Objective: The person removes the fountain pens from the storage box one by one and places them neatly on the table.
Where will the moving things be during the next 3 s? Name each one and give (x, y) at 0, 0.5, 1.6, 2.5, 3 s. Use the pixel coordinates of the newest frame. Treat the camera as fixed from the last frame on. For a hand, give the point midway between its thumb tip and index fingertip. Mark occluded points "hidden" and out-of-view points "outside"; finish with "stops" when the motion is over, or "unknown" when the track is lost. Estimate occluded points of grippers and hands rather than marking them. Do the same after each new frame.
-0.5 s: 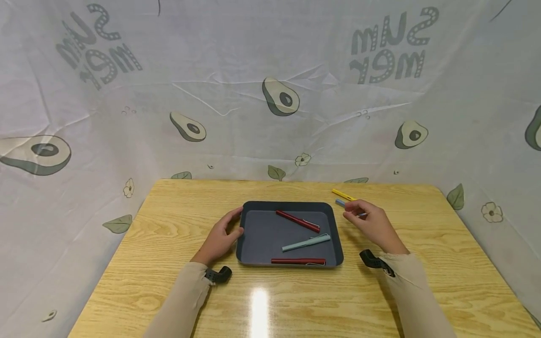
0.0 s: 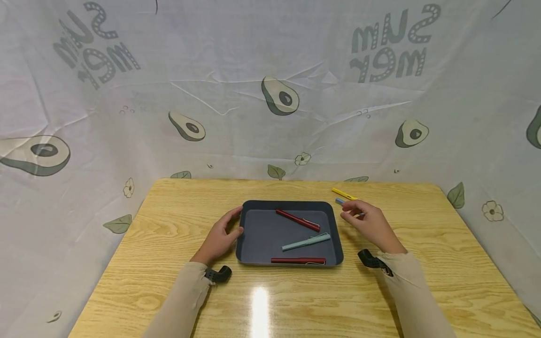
right hand: (346, 211) (344, 211) (324, 203) (316, 221) (317, 223)

